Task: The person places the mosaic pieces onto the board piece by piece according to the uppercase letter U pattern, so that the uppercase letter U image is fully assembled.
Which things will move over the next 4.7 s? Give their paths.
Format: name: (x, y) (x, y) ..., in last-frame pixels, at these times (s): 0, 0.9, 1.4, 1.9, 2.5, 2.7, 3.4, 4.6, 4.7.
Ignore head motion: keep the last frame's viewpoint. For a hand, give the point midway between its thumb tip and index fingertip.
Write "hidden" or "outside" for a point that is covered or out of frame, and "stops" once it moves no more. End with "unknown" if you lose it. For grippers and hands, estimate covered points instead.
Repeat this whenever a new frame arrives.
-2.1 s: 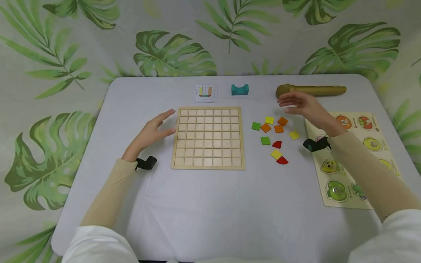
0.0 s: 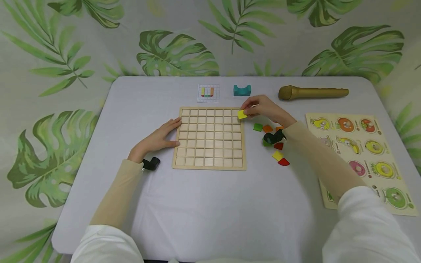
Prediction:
yellow square tile: (242, 115) (196, 118) stops
right hand: (245, 111) (201, 116) (198, 116) (200, 116) (238, 110) (260, 112) (304, 120) (294, 135) (294, 135)

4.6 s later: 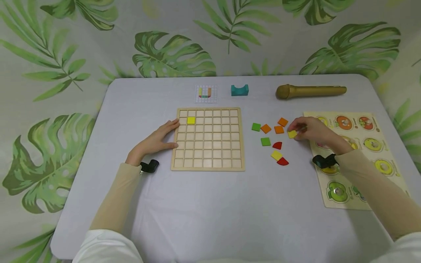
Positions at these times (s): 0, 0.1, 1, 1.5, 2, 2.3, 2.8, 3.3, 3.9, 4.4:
yellow square tile: (292, 134) (292, 134) (258, 125) (221, 123) (194, 126) (190, 127) stops
right hand: (293, 134) (292, 134) (261, 122) (223, 120) (198, 124) (195, 125) (196, 124) (230, 121) (271, 127) (275, 147)

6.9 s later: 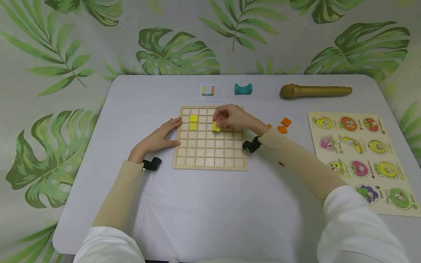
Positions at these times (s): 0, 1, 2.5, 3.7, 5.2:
yellow square tile: (216, 127) (191, 135) stops
red quarter-circle tile: (281, 144) (281, 144) (281, 144) (282, 142) (211, 133)
right hand: (218, 124) (196, 132) (283, 131) (282, 142) (214, 131)

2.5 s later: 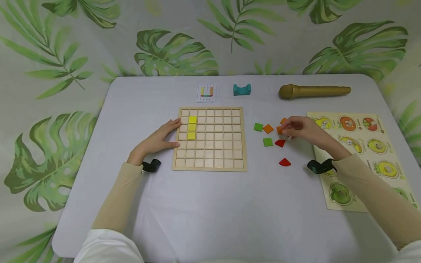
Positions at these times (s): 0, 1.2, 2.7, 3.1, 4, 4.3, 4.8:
red quarter-circle tile: (280, 143) (281, 142) (210, 135) (192, 142) stops
right hand: (282, 131) (282, 142) (213, 132) (196, 139) (195, 141) (200, 137) (239, 124)

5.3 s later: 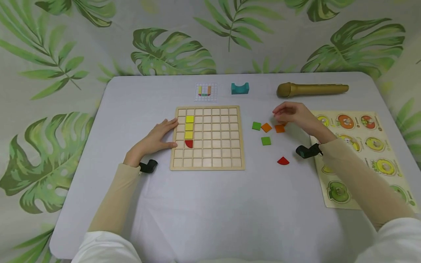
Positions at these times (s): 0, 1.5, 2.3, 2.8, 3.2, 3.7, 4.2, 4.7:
green square tile: (257, 126) (255, 126) (210, 138) (197, 143) stops
right hand: (276, 115) (255, 125) (212, 136) (200, 141) (200, 142) (220, 134) (257, 128) (273, 130)

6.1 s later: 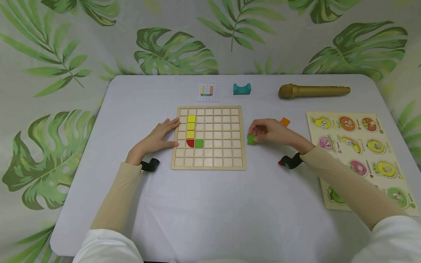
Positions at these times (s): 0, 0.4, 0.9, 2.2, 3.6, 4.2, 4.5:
red quarter-circle tile: (282, 163) (282, 163) (282, 163) (282, 163) (283, 161) (270, 151) (253, 142)
green square tile: (252, 140) (225, 139) (208, 143) stops
right hand: (253, 137) (227, 137) (211, 141) (258, 135) (283, 160) (271, 150) (254, 142)

